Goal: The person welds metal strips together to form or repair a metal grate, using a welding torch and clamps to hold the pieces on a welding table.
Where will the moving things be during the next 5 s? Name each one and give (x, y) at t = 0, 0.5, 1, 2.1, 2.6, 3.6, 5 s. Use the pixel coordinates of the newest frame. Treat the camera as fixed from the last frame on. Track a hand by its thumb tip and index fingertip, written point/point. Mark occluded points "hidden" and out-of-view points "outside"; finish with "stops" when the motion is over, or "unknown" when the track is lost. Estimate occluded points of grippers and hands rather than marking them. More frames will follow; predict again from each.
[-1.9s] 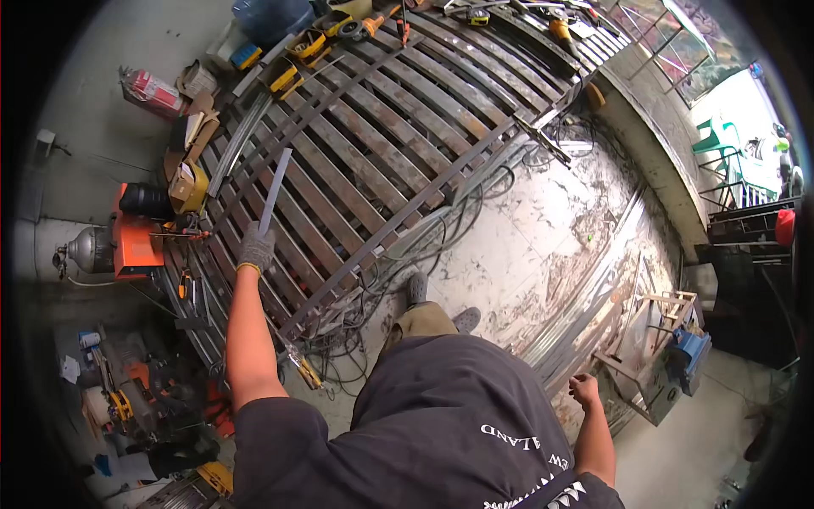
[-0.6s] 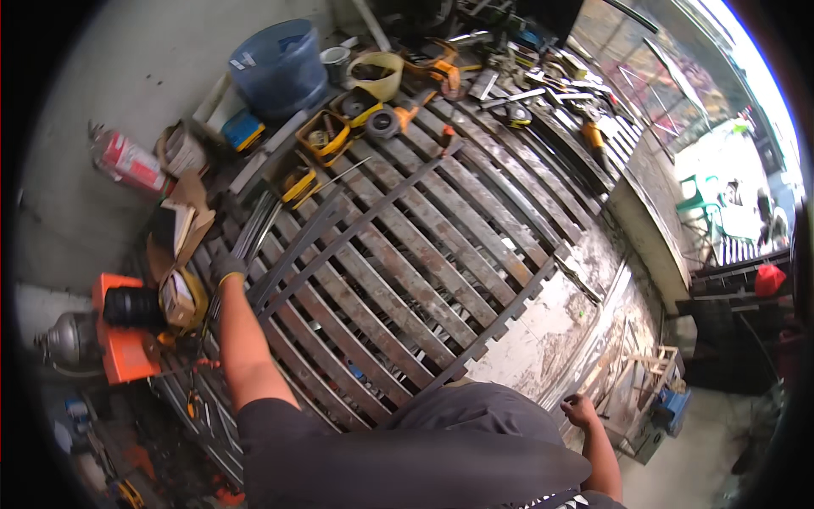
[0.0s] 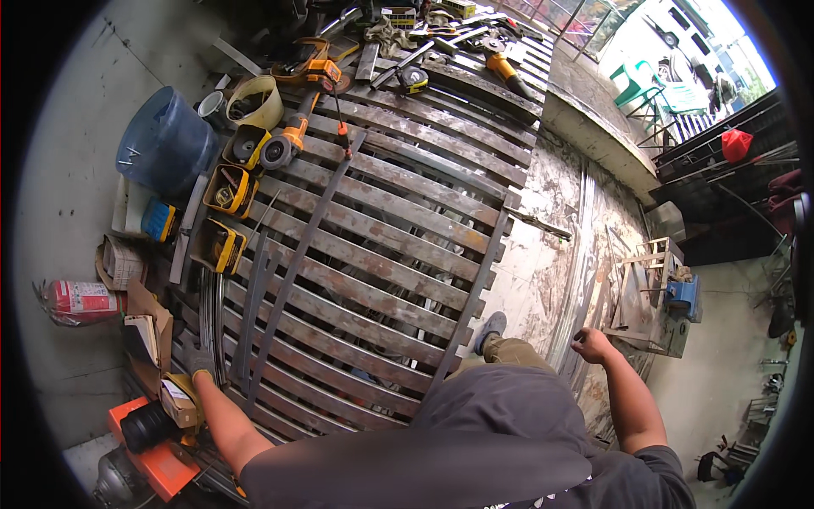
flat grey steel strip: hidden hidden (181, 306) (528, 399) (537, 435) (300, 479) (535, 422)
left hand: (197, 345)/(193, 340) (204, 330)/(195, 335) (184, 332)/(180, 335) (511, 437)/(505, 435) (539, 441)/(519, 432) (310, 508)/(295, 501) (527, 450)/(551, 417)
right hand: (570, 345)/(576, 339) (565, 334)/(570, 327) (562, 343)/(567, 338) (555, 349)/(564, 334) (555, 421)/(561, 411) (608, 402)/(605, 392) (710, 276)/(707, 271)

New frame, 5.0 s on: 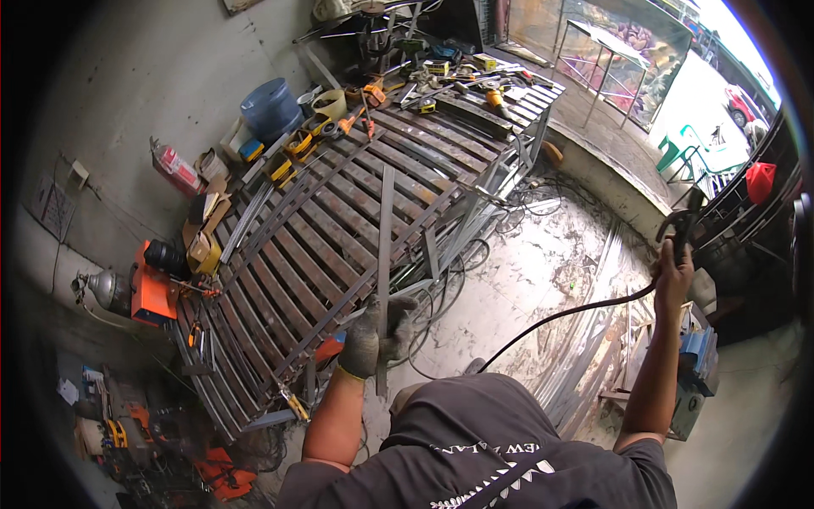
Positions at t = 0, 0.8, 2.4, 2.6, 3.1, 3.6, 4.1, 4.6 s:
flat grey steel strip: (384, 274) (506, 233) (424, 162) stops
black welding electrode holder with rod and cable: (680, 232) (597, 248) (500, 198) (489, 218) (478, 221) (490, 221) stops
left hand: (367, 296)/(414, 302) (485, 226)/(497, 219) (445, 185)/(454, 173) (448, 185)/(453, 178) (440, 189)/(450, 183) stops
right hand: (666, 239)/(664, 238) (571, 262)/(580, 263) (504, 215)/(509, 188) (490, 238)/(488, 208) (466, 234)/(477, 209) (482, 234)/(489, 208) stops

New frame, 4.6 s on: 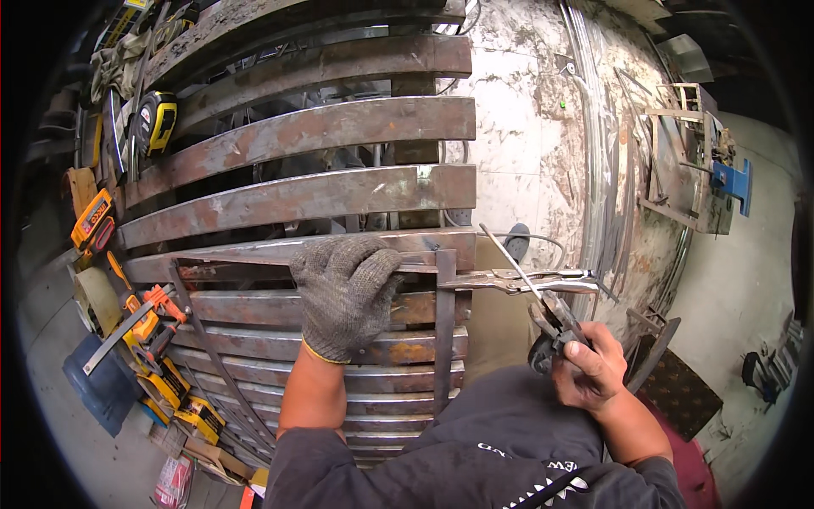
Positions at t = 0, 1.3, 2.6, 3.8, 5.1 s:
flat grey steel strip: (303, 260) (286, 244) (302, 258) stops
black welding electrode holder with rod and cable: (560, 333) (658, 347) (534, 346) (513, 332) (509, 332)
left hand: (387, 277)/(396, 261) (416, 244)/(417, 207) (385, 279)/(402, 254) (378, 288)/(399, 262) (385, 282)/(404, 258)
right hand: (562, 352)/(566, 340) (648, 347)/(671, 367) (550, 368)/(545, 356) (510, 377)/(523, 340) (503, 377)/(514, 336)

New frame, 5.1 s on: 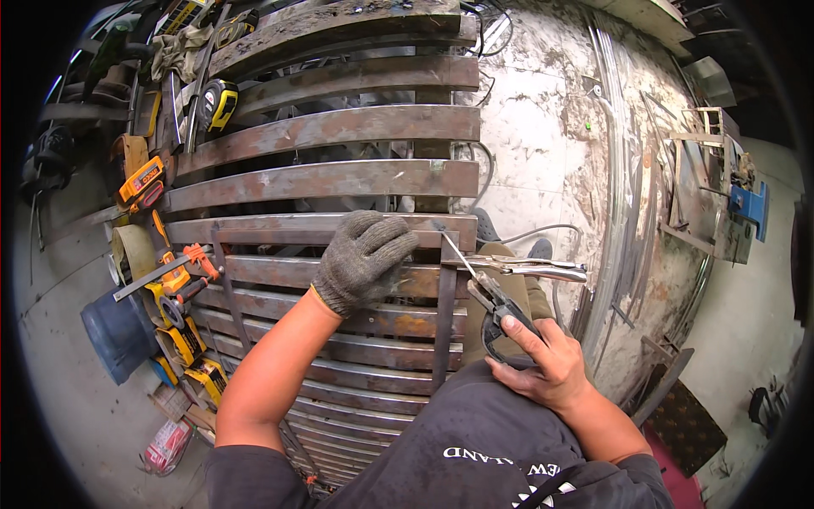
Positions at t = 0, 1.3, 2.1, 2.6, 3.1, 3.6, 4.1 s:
flat grey steel strip: (327, 233) (323, 233) (326, 234) (313, 225) (318, 244) (326, 246) (320, 253)
black welding electrode holder with rod and cable: (505, 317) (516, 313) (540, 293) (778, 217) (112, 151) (279, 130) (552, 76)
left hand: (399, 262)/(416, 239) (415, 266)/(449, 234) (386, 247)/(395, 221) (378, 214)/(367, 184) (265, 225)/(237, 234) (255, 233)/(239, 236) (241, 242)/(227, 246)
right hand: (498, 362)/(507, 317) (505, 354)/(519, 314) (530, 338)/(550, 297) unknown

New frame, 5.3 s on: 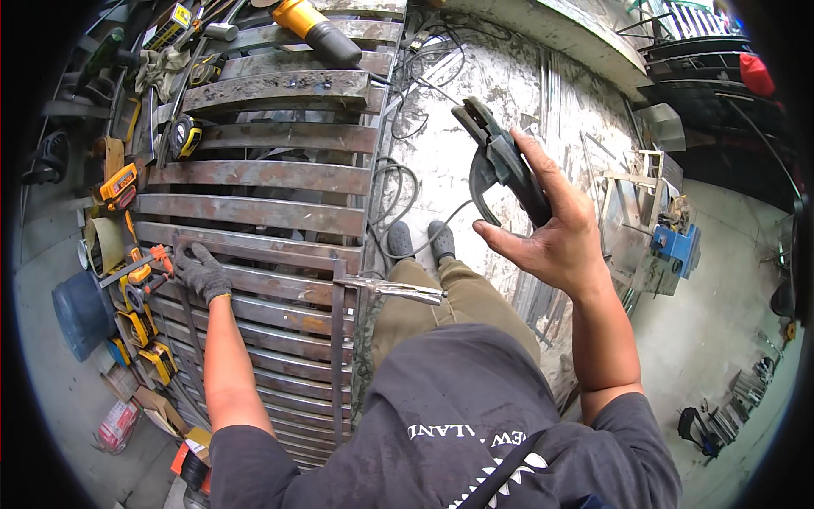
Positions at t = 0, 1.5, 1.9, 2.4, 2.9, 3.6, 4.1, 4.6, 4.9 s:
flat grey steel strip: (252, 251) (216, 244) (206, 241) (202, 241) (202, 241) (242, 239) (243, 241) (241, 241) (258, 236)
black welding electrode holder with rod and cable: (504, 163) (219, 260) (222, 261) (224, 260) (224, 258) (229, 265) (221, 266) stops
left hand: (195, 241)/(181, 242) (250, 258)/(236, 240) (237, 254)/(215, 244) (239, 252)/(209, 243) (241, 249)/(211, 240) (268, 249)/(251, 236) (258, 258)/(267, 241) (252, 259)/(254, 244) (264, 256)/(271, 237)
right hand: (487, 222)/(520, 128) (235, 293)/(202, 241) (238, 295)/(205, 242) (239, 293)/(207, 242) (240, 292)/(207, 242) (253, 295)/(211, 259) (251, 294)/(203, 263) stops

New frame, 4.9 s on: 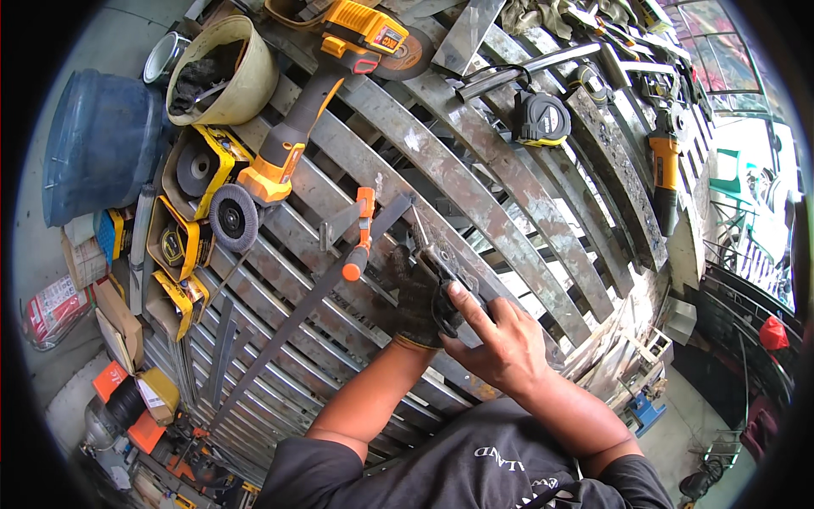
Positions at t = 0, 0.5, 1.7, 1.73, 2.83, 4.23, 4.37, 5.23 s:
flat grey steel strip: (483, 277) (484, 278) (468, 325) (468, 325) (468, 325) (454, 262) (454, 261) (525, 326)
black welding electrode holder with rod and cable: (450, 291) (449, 291) (674, 327) (683, 315) (591, 205) (571, 243) stops
left hand: (426, 273)/(448, 261) (431, 278)/(449, 265) (465, 305)/(448, 275) (462, 315)/(446, 286) (481, 332)/(464, 301) (433, 254)/(455, 239) (429, 251)/(443, 240) (580, 261)/(594, 258)
right hand: (455, 340)/(450, 284) (455, 340)/(450, 283) (658, 311)/(668, 300) (667, 305)/(679, 290) (607, 209)/(603, 181) (579, 404)/(600, 386) (566, 416)/(586, 401) (571, 407)/(591, 395)

